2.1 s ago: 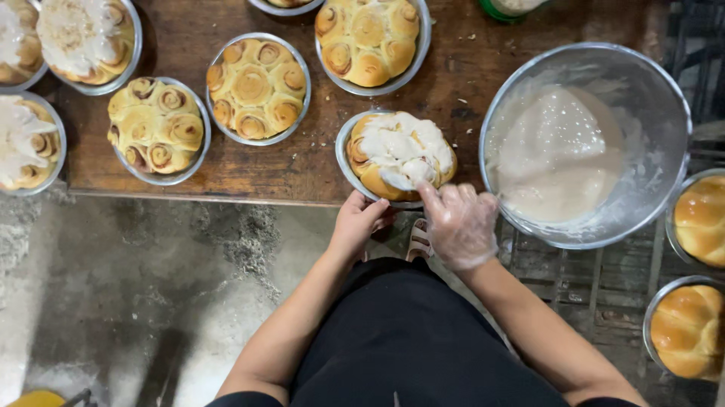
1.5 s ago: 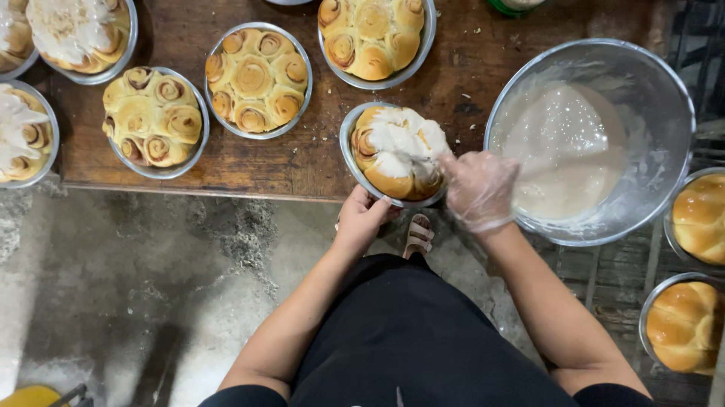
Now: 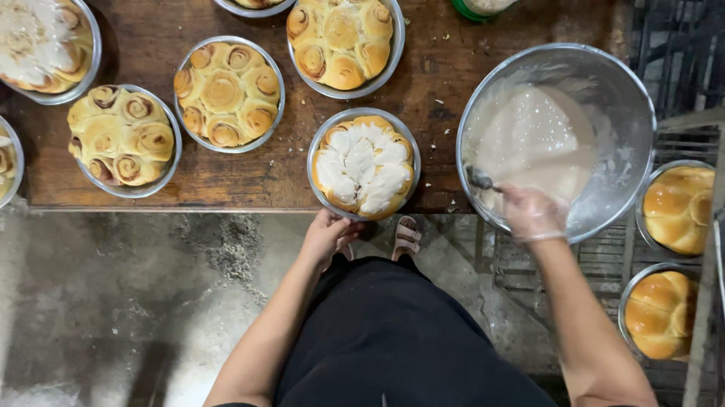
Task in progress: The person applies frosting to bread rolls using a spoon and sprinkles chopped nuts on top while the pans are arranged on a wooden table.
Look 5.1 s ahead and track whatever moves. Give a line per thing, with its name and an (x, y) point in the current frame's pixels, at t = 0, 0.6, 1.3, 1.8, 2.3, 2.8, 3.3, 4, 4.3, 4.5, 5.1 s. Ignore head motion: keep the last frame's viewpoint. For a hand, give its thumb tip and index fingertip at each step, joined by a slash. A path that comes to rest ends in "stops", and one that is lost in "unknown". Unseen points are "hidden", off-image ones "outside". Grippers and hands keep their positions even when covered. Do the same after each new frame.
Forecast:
pan of rolls with thick white frosting: (365, 165) (376, 164) (367, 168) (360, 163) (345, 167) (335, 163) (336, 161) (336, 164) (346, 162) (350, 158) (323, 157)
metal spoon: (486, 182) (415, 169) (499, 161) (415, 165) (362, 174) (343, 186) (354, 189) (368, 187) (379, 189) (445, 181) (568, 207)
left hand: (346, 218)/(348, 210) (365, 203)/(362, 188) (336, 205)/(337, 191) (356, 223)/(357, 211) (342, 216)/(336, 200) (333, 203)/(330, 189) (327, 198)/(323, 184) (288, 189)/(288, 183) (295, 171)/(294, 167) (299, 165)/(299, 160) (276, 188)/(274, 179)
right hand: (509, 199)/(502, 191) (439, 178)/(428, 167) (517, 186)/(506, 172) (452, 177)/(440, 167) (391, 185)/(377, 172) (359, 194)/(351, 185) (380, 191)/(367, 180) (394, 183)/(380, 177) (408, 191)/(391, 180) (479, 209)/(476, 208) (554, 73)/(552, 73)

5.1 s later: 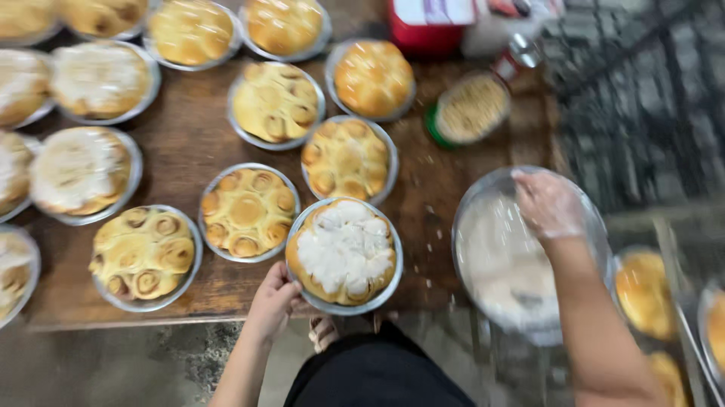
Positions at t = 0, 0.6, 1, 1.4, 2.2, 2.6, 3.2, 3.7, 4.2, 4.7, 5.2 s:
pan of rolls with thick white frosting: (343, 253) (317, 243) (304, 239) (348, 209) (308, 247) (321, 240) (366, 191) (350, 186) (341, 182) (350, 178) (372, 182)
left hand: (300, 283)/(299, 275) (298, 305)/(285, 291) (298, 315)/(284, 294) (312, 268)/(306, 251) (296, 316)/(275, 289) (304, 304)/(289, 281) (333, 236)/(326, 231) (320, 228)/(316, 224) (311, 231)/(306, 224) (321, 225)/(317, 217) (336, 230)/(330, 224)
right hand: (525, 188)/(522, 187) (461, 100)/(468, 88) (558, 147)/(554, 139) (608, 316)/(602, 315) (479, 117)/(481, 117) (476, 112)/(475, 110) (382, 137)/(375, 131) (358, 178)/(348, 176) (361, 152)/(353, 148) (337, 161)/(327, 154) (358, 150)/(349, 140)

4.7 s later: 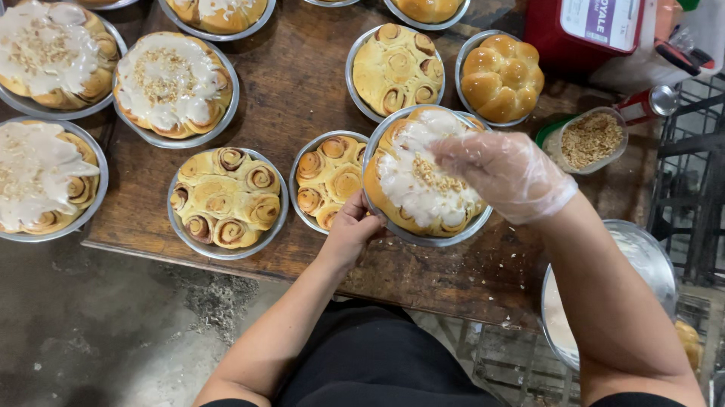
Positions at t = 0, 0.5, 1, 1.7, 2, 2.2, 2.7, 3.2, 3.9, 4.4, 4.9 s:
pan of rolls with thick white frosting: (428, 174) (450, 185) (322, 131) (133, 125) (104, 176) (132, 168) (321, 120) (332, 80) (323, 70) (317, 73) (299, 52)
large pan of pale cinnamon rolls: (397, 71) (397, 71) (397, 71) (397, 71) (397, 71) (396, 86) (412, 95) (405, 74) stops
left hand: (381, 218)/(378, 208) (397, 228)/(391, 219) (287, 192)/(280, 184) (104, 193)/(86, 168) (80, 244)/(63, 225) (98, 236)/(84, 217) (279, 151)/(280, 143) (300, 116)/(298, 115) (305, 115)/(294, 116) (295, 117)/(288, 119) (248, 107)/(235, 106)
right hand: (449, 165)/(435, 151) (479, 159)/(468, 142) (450, 90)/(437, 82) outside outside (343, 83)/(346, 73) (396, 113)/(398, 97) (379, 163)/(381, 153) (368, 168)/(367, 157) (401, 190)/(402, 177) (391, 210)/(391, 199)

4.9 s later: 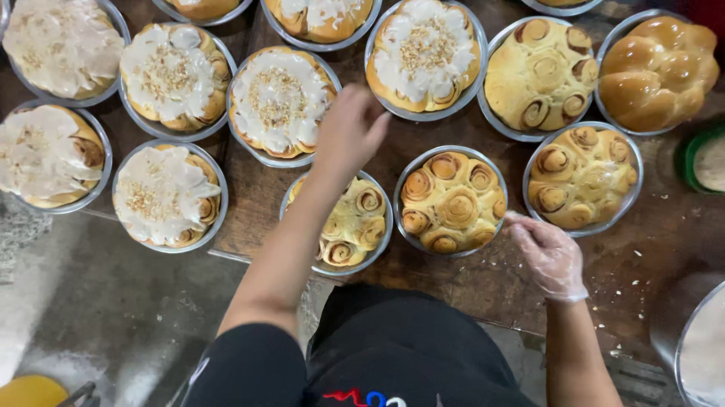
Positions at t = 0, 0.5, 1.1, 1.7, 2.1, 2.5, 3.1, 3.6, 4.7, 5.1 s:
metal spoon: hidden hidden hidden outside outside outside (705, 308) (676, 290) (597, 292) (573, 283)
small pan of dark-swirled cinnamon rolls: (336, 222) (325, 213) (409, 270) (654, 306) (654, 306) (654, 306) (654, 306) (654, 306) (587, 300) (557, 286)
left hand: (381, 118)/(368, 117) (288, 257)/(286, 250) (349, 287)/(348, 262) (555, 306)/(547, 281) (705, 336)/(668, 303) (675, 285)/(661, 278) (677, 280)/(686, 299) (558, 309)/(546, 292) (478, 253)/(472, 254) (454, 270)/(447, 265)
right hand: (520, 229)/(518, 216) (485, 243)/(480, 236) outside outside outside outside outside/(716, 321) (705, 319)/(692, 298) (629, 314)/(626, 291) (623, 308)/(606, 288)

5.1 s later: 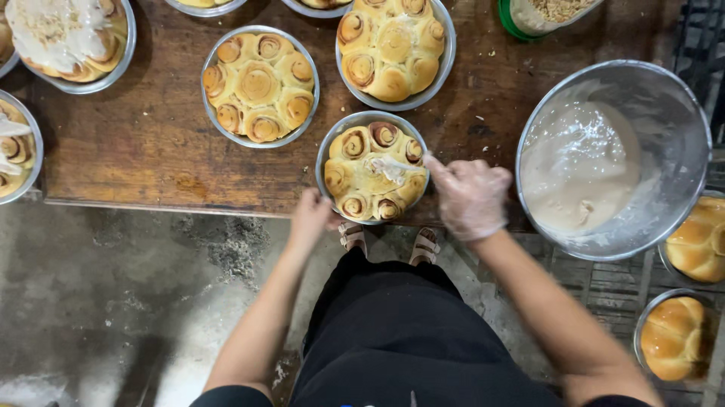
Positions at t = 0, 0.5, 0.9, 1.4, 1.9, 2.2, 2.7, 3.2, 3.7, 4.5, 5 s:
metal spoon: (399, 167) (418, 212) (562, 195) (524, 181) (401, 169) (411, 164) (400, 159) (402, 170) (520, 118) (580, 132) (593, 112)
small pan of dark-swirled cinnamon rolls: (373, 168) (404, 168) (425, 153) (425, 153) (393, 175) (384, 182) (370, 177) (370, 168) (369, 145) stops
left hand: (326, 194)/(323, 192) (362, 211)/(360, 209) (392, 228)/(392, 224) (409, 221)/(406, 209) (385, 219)/(385, 210) (372, 221)/(373, 212) (350, 210)/(352, 197) (337, 199)/(340, 190) outside unknown
right hand: (448, 181)/(428, 164) (466, 223)/(451, 203) (602, 210)/(590, 199) (550, 203)/(534, 194) (431, 190)/(418, 170) (442, 181)/(428, 173) (424, 171)/(417, 168) (439, 187)/(426, 179) (525, 165)/(522, 146) (558, 175)/(561, 157) (569, 162)/(576, 153)

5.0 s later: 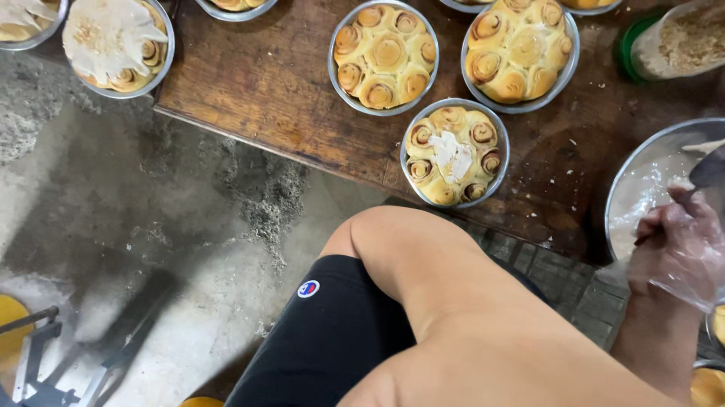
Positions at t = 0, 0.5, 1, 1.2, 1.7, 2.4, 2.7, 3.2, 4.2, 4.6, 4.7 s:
metal spoon: (705, 172) (713, 195) (692, 215) (637, 231) (599, 227) (476, 157) (483, 178) (484, 181) (629, 247) (593, 223) (574, 201)
small pan of dark-swirled cinnamon rolls: (454, 154) (454, 154) (454, 154) (454, 154) (454, 154) (455, 157) (462, 161) (471, 159) (472, 167) (490, 168) (501, 174)
right hand: (666, 213)/(676, 206) (685, 230)/(692, 220) (682, 254)/(682, 242) (659, 257)/(656, 244) (626, 246)/(610, 236) (507, 180)/(497, 167) (517, 188)/(504, 179) (521, 188)/(510, 184) (660, 266)/(647, 256) (620, 243)/(607, 231) (606, 221)/(597, 209)

